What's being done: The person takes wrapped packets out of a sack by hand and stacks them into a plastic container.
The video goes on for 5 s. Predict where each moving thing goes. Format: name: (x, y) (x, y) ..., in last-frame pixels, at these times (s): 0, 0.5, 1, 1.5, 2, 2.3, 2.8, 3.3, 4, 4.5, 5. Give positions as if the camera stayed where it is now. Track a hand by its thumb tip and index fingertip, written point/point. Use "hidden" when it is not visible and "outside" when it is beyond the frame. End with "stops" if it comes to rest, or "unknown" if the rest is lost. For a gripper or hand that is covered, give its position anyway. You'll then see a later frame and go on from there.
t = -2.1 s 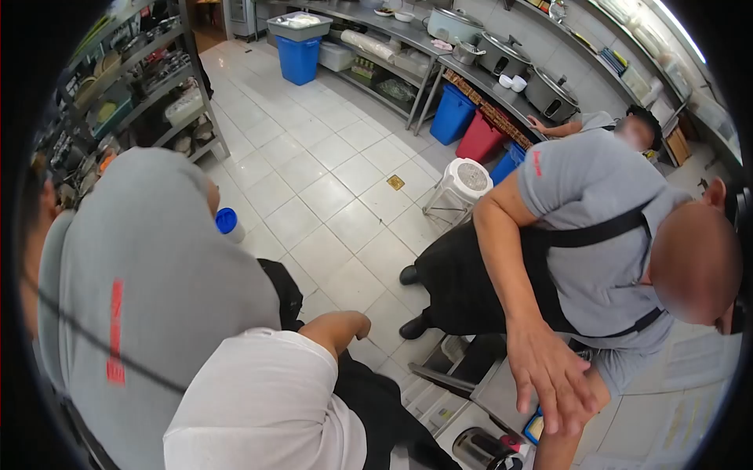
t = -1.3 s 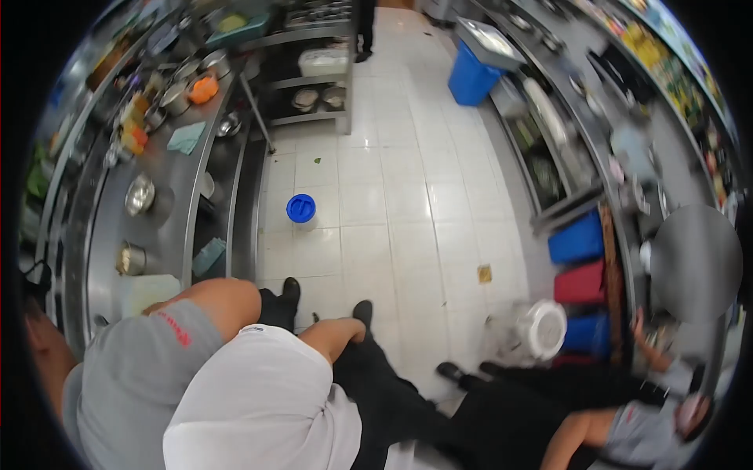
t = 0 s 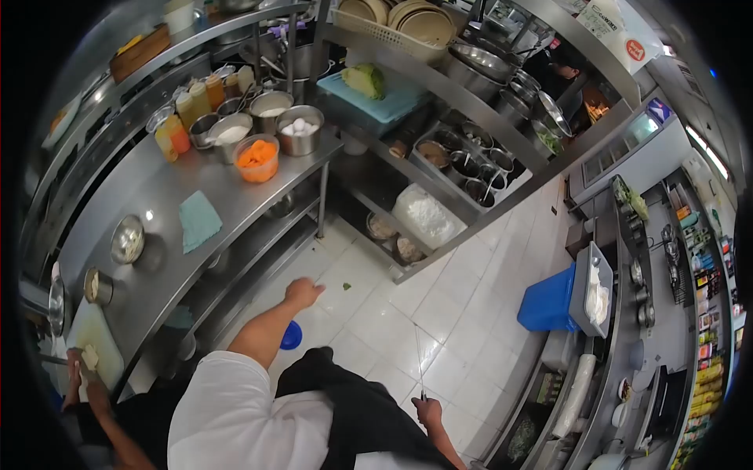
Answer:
large kitchen knife: (420, 367) (413, 290) (425, 283) (431, 282) (412, 260) (386, 254) (367, 257) (401, 232) (393, 153) hidden hidden
taped brown knife sheath: hidden hidden hidden hidden (317, 200) (257, 253) (247, 243) (376, 192) (402, 147) hidden hidden
left hand: (321, 287)/(310, 288) (405, 143)/(394, 142) (395, 146)/(391, 146) (395, 142)/(392, 136) (346, 228)/(347, 226) (265, 252)/(276, 239) (285, 237)/(286, 225) (406, 238)/(389, 229) (369, 290)/(352, 285) (318, 345)/(309, 343) (297, 417)/(293, 417)
right hand: (412, 397)/(420, 405) (431, 318)/(438, 322) (449, 304)/(455, 304) (455, 302)/(461, 302) (442, 287)/(448, 285) (429, 275)/(435, 268) (415, 271)/(417, 257) (410, 249)/(407, 250) (385, 147)/(386, 150) (350, 310)/(339, 303) (354, 293)/(353, 291)

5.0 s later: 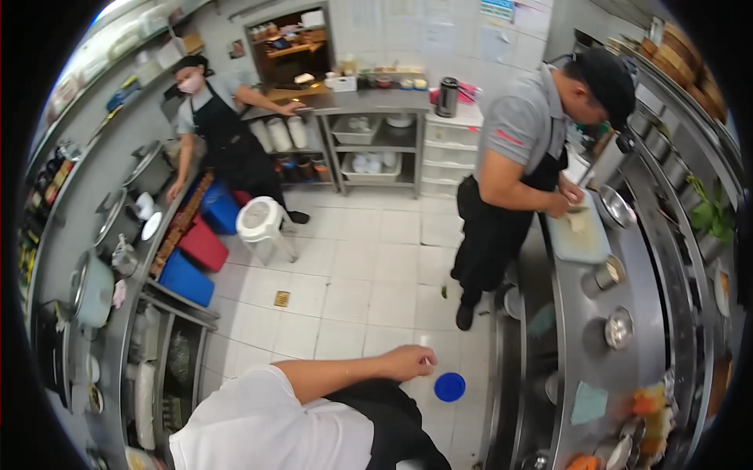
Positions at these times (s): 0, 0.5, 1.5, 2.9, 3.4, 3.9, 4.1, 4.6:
left hand: (430, 371)/(430, 365) (412, 334)/(401, 337) (373, 164)/(372, 166) (450, 12)/(456, 10) (499, 17)/(504, 15) (555, 30)/(558, 26) (563, 36)/(566, 31) (566, 39)/(569, 35)
right hand: (422, 460)/(423, 460) (458, 377)/(456, 378) (424, 269)/(425, 271) (509, 25)/(522, 28) (532, 28)/(546, 29) (583, 49)/(591, 47) (591, 56)/(598, 52) (592, 57)/(597, 55)

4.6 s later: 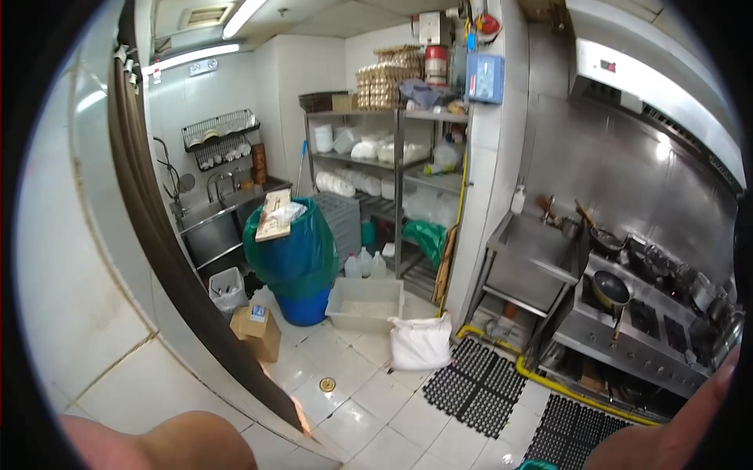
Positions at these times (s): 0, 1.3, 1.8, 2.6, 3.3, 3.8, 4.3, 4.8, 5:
white sack with red stripes: (420, 343) (420, 343) (420, 343) (420, 343) (415, 334) (422, 336) (415, 330) (414, 326) (416, 333)

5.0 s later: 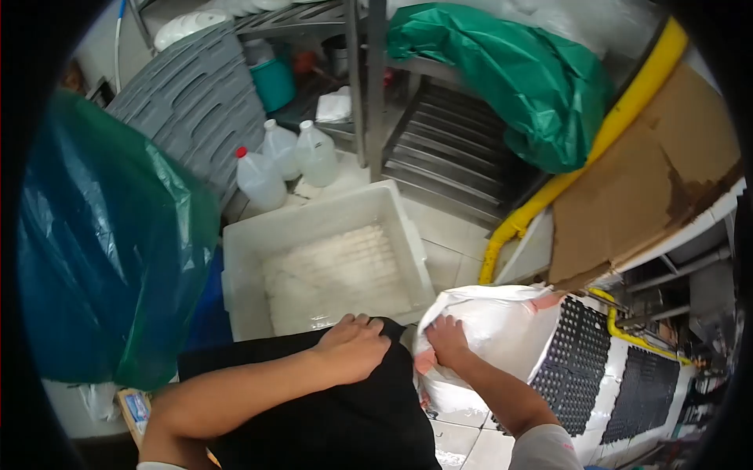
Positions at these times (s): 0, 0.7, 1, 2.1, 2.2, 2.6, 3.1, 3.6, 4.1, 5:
white wrapped packet: hidden hidden (458, 329) (463, 329) (470, 327) (475, 321) (386, 261) (367, 226) (366, 225) (361, 229)
left hand: (377, 362)/(374, 347) (306, 373)/(303, 348) (303, 379)/(301, 353) unknown
right hand: (436, 342)/(431, 326) (462, 321)/(461, 313) (492, 324)/(490, 321) (492, 325)/(487, 323) (499, 326)/(493, 325) (505, 325)/(501, 321) (437, 240)/(436, 249) (390, 229)/(390, 228) (385, 219)/(386, 220) (474, 316)/(478, 309)

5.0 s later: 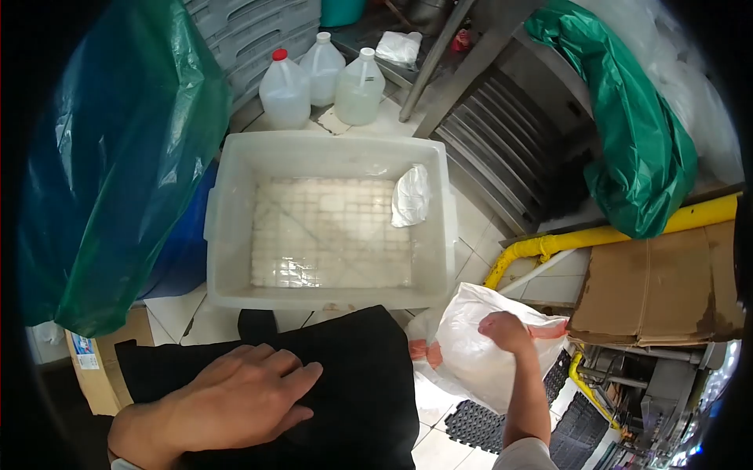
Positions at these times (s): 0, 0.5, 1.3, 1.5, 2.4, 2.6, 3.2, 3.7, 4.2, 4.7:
white wrapped packet: hidden hidden (509, 343) (505, 336) (405, 188) stops
left hand: (304, 416)/(312, 372) (315, 421)/(324, 376) (311, 420)/(312, 380) (312, 420)/(315, 377) (308, 441)/(310, 394) (309, 443)/(313, 396) (325, 428)/(334, 383) (329, 426)/(337, 381) (320, 424)/(329, 378) (326, 422)/(336, 372)
right hand: (481, 327)/(484, 321) (436, 323)/(452, 310) (541, 329)/(540, 328) (562, 307)/(559, 304) (429, 168)/(427, 172) (428, 176)/(436, 178) (487, 331)/(491, 323) (481, 329)/(490, 317) (494, 330)/(493, 317) (490, 339)/(496, 333)

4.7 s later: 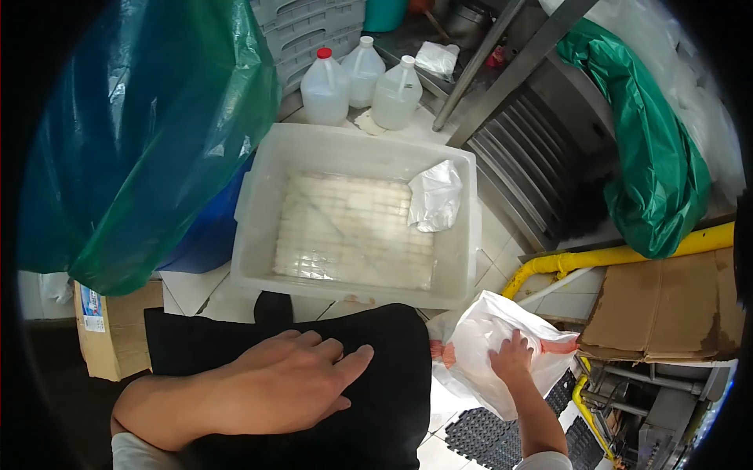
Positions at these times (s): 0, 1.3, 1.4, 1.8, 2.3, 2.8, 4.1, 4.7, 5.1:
white wrapped packet: hidden (407, 186) (413, 194) (421, 195) (428, 195) stops
left hand: (343, 400)/(360, 350) (318, 412)/(331, 361) (310, 414)/(321, 362) (324, 422)/(338, 371) (348, 405)/(365, 359) (347, 407)/(363, 361) (348, 414)/(366, 366) (345, 410)/(363, 365) (345, 418)/(366, 373)
right hand: (502, 349)/(508, 343) (421, 189)/(426, 187) (423, 192)/(429, 190) (430, 196)/(446, 185) (464, 343)/(471, 336) (449, 342)/(452, 332) (453, 345)/(451, 334) (491, 339)/(489, 323) (460, 352)/(458, 348)

